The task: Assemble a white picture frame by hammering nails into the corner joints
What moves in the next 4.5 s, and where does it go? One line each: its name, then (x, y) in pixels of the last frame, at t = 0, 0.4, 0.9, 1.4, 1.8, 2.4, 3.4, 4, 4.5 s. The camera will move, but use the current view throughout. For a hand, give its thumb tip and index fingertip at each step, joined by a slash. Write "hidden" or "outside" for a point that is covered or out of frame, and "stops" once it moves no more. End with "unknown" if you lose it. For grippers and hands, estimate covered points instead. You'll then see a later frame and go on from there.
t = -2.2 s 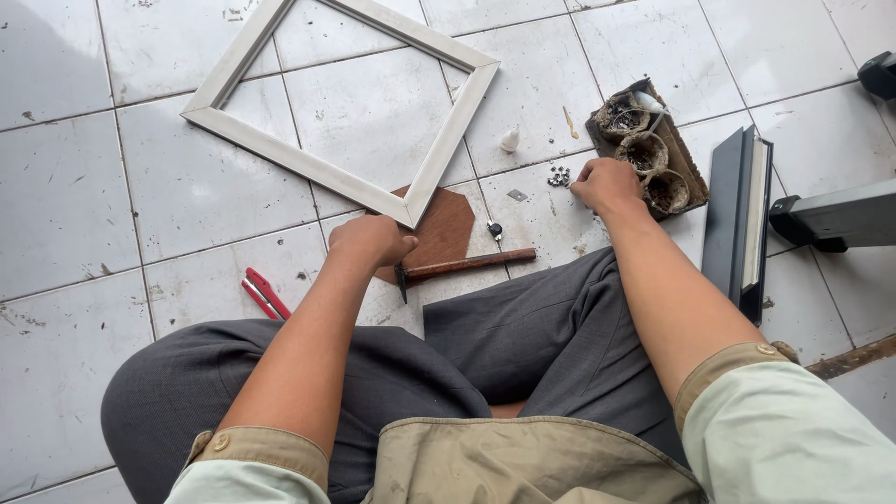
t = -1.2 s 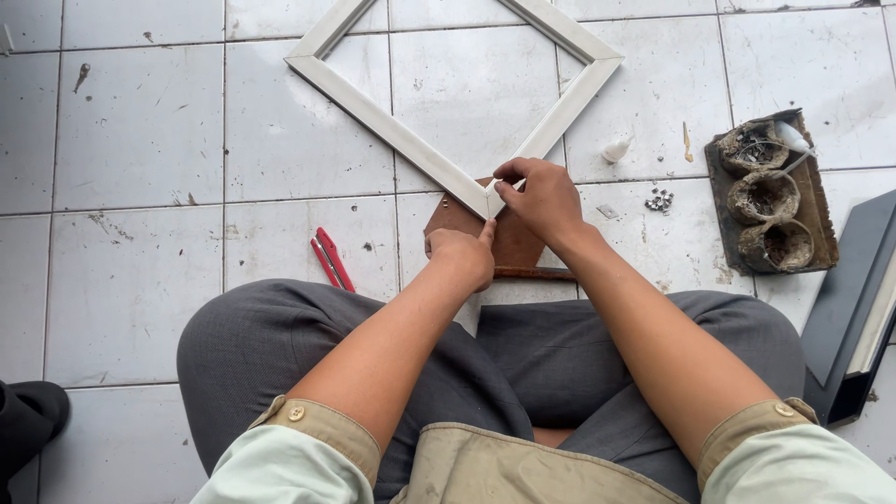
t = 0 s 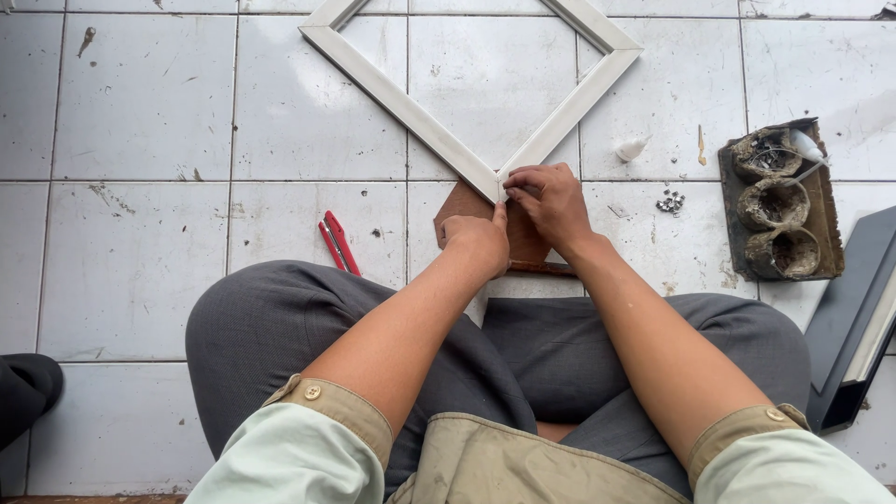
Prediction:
small metal nail: (500, 176) (497, 189) stops
left hand: (507, 261)/(497, 209) (500, 258)/(498, 210) (489, 258)/(499, 207) (490, 267)/(497, 212) (499, 267)/(497, 211) stops
right hand: (507, 190)/(506, 183) (503, 192)/(499, 186) (502, 192)/(500, 186) (499, 195)/(498, 188) (504, 187)/(502, 182) (504, 194)/(504, 189) (505, 188)/(506, 185) (504, 190)/(505, 187) (521, 173)/(523, 172)

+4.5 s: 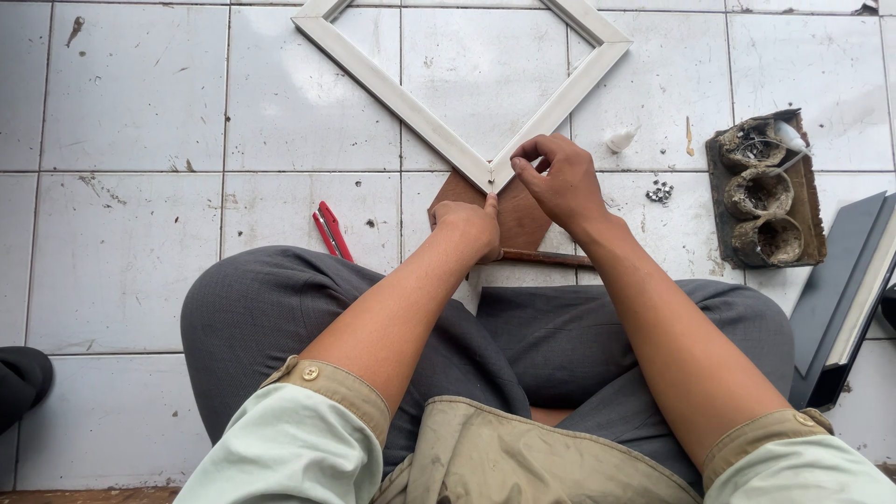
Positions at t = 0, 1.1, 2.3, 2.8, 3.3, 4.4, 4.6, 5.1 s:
white picture frame: (462, 38) (462, 38) (462, 38) (462, 38) (462, 38) (473, 32) (481, 11) outside
small hammer with wooden handle: (532, 256) (534, 198) (521, 195) (521, 196) (526, 201) (541, 258) stops
left hand: (491, 252)/(491, 199) (473, 237)/(493, 200) (470, 234)/(494, 204) (483, 224)/(492, 210) (477, 252)/(493, 204) (531, 149)/(525, 113) (543, 129)/(522, 106) outside/(386, 51)
right hand: (514, 160)/(516, 158) (522, 203)/(526, 176) (517, 202)/(514, 162) (518, 202)/(516, 164) (520, 210)/(518, 191) (544, 188)/(546, 198) (536, 176)/(540, 191) (608, 164)/(521, 173)

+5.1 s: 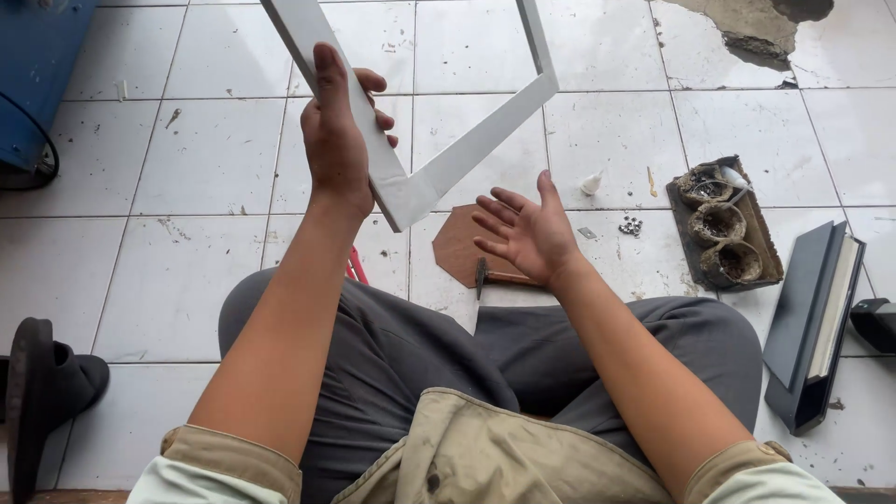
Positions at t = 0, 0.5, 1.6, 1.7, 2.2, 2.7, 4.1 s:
white picture frame: (413, 63) (502, 112) (464, 109) (469, 107) (478, 105) (474, 110) (471, 111)
left hand: (320, 50)/(380, 93) (377, 131)/(407, 140) (460, 191)/(463, 197) (492, 223)/(481, 202) (506, 212)/(496, 194) (487, 190)/(478, 201) (505, 194)/(485, 208)
right hand: (545, 171)/(490, 190) (579, 204)/(571, 203) (511, 190)/(505, 199) (514, 188)/(507, 198) (520, 186)/(503, 187) (508, 189)/(500, 196) (510, 191)/(504, 215)

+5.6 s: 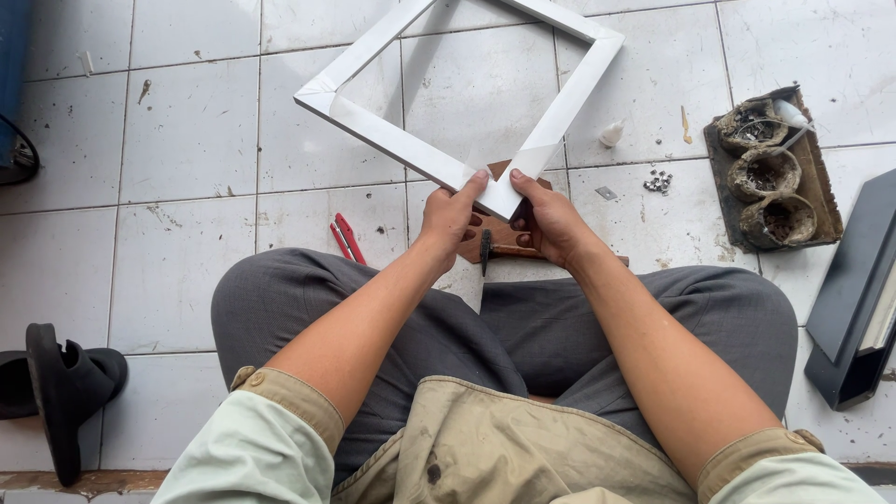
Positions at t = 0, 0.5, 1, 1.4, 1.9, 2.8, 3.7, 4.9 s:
white picture frame: (462, 74) (462, 74) (463, 77) (459, 76) (481, 65) (465, 91) (419, 77) (421, 92)
left hand: (484, 172)/(477, 196) (477, 178)/(475, 194) (530, 220)/(498, 229) (466, 164)/(484, 204) (471, 154)/(484, 190) (423, 147)/(435, 154) (488, 187)/(470, 152) (491, 182)/(475, 189)
right hand: (511, 169)/(510, 193) (513, 170)/(513, 188) (508, 176)/(504, 196) (492, 187)/(498, 202) (569, 123)/(520, 131) (497, 176)/(482, 155) (545, 164)/(519, 157) (521, 161)/(510, 192)

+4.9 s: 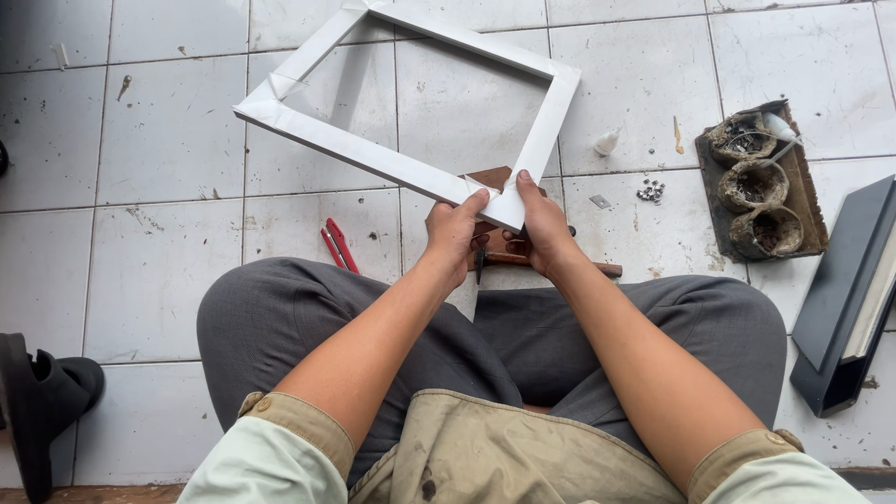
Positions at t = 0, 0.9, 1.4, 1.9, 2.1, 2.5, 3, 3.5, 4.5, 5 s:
left hand: (487, 193)/(471, 199) (484, 198)/(465, 202) (474, 191)/(456, 195) (475, 190)/(457, 195) (474, 191)/(456, 196) (479, 189)/(460, 193) (455, 180)/(450, 193) (452, 162)/(460, 175) (471, 189)/(455, 195) (521, 198)/(482, 186)
right hand: (518, 172)/(506, 203) (490, 193)/(498, 206) (494, 202)/(496, 203) (489, 217)/(492, 206) (496, 202)/(500, 207) (479, 279)/(475, 243) (527, 163)/(514, 200) (527, 189)/(498, 194) (509, 181)/(509, 197) (555, 151)/(517, 161)

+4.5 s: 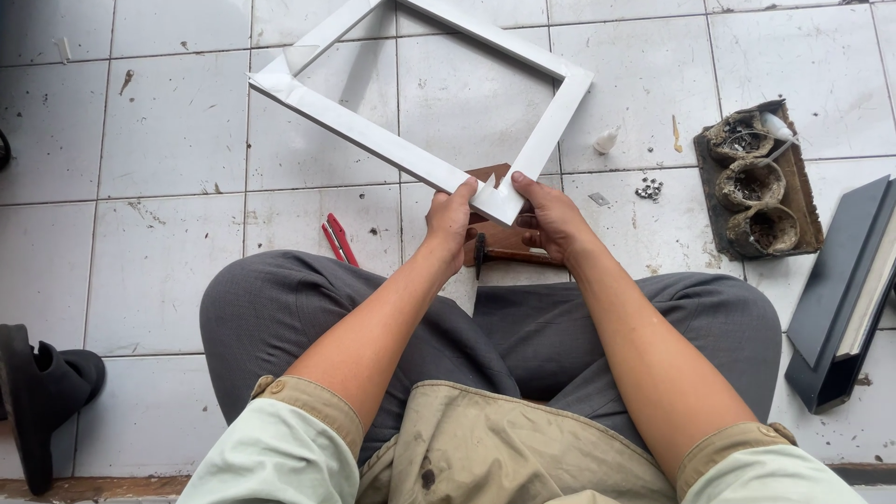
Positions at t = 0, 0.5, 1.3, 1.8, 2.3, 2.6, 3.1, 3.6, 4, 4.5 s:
white picture frame: (426, 85) (424, 85) (470, 79) (393, 64) (441, 69) (441, 62) (448, 69) stops
left hand: (472, 183)/(457, 189) (522, 191)/(484, 179) (523, 195)/(505, 168) (361, 139)/(390, 152) (472, 181)/(471, 177) (485, 199)/(471, 169) (496, 199)/(484, 180) (488, 182)/(479, 183) (482, 184)/(473, 185) (482, 179)/(474, 181)
right hand: (510, 175)/(510, 191) (556, 145)/(518, 155) (556, 148)/(535, 122) (552, 150)/(515, 146) (514, 200)/(495, 184) (519, 187)/(508, 179) (514, 165)/(506, 184) (488, 185)/(497, 191) (503, 180)/(507, 189) (506, 186)/(504, 184)

